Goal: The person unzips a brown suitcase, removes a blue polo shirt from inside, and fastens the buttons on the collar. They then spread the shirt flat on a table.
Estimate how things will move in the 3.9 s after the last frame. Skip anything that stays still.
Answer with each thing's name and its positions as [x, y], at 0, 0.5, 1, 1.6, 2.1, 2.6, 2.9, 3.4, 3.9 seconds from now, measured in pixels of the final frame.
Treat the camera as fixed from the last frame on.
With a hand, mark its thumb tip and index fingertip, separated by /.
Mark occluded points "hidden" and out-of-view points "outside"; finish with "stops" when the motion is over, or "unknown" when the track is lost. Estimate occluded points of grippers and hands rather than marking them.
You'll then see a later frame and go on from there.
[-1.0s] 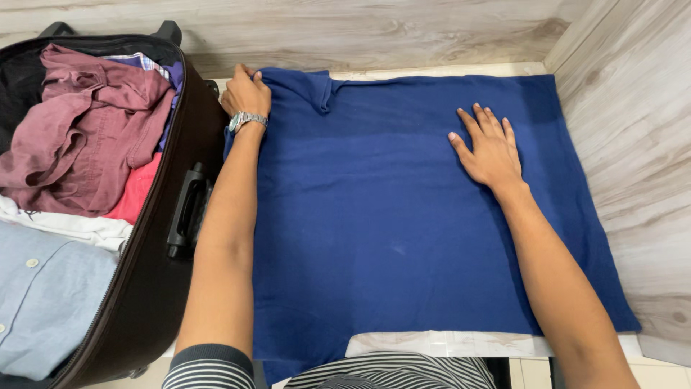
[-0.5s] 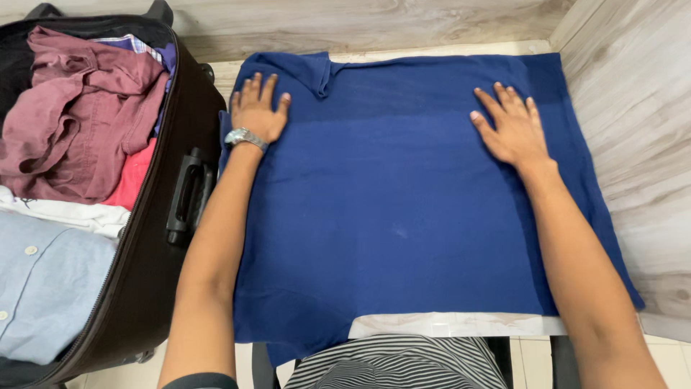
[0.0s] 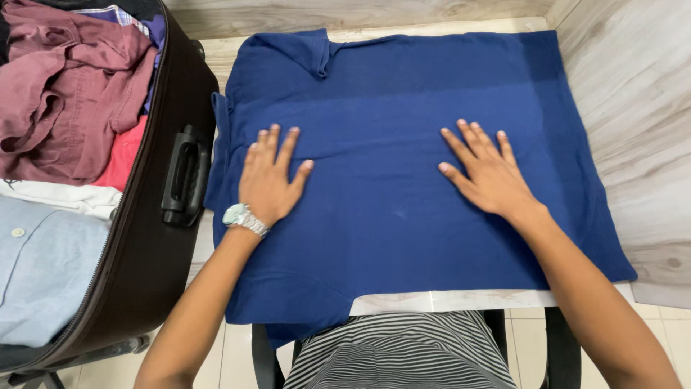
blue polo shirt: [399, 168] [398, 153] [397, 159] [396, 115] [399, 89] [407, 113] [436, 128] [523, 133] [552, 139]
left hand: [313, 164]/[295, 127] [312, 220]/[304, 180] [306, 219]/[288, 175] [320, 127]/[292, 72] [311, 95]/[302, 42] [305, 61]/[313, 37] [378, 70]/[365, 27] [470, 74]/[485, 21] [546, 47]/[569, 8]
right hand: [441, 168]/[447, 129] [454, 205]/[457, 164] [464, 200]/[472, 159] [459, 126]/[484, 75] [460, 85]/[484, 50] [453, 161]/[485, 145] [460, 196]/[500, 170] [549, 214]/[565, 174] [545, 216]/[571, 186]

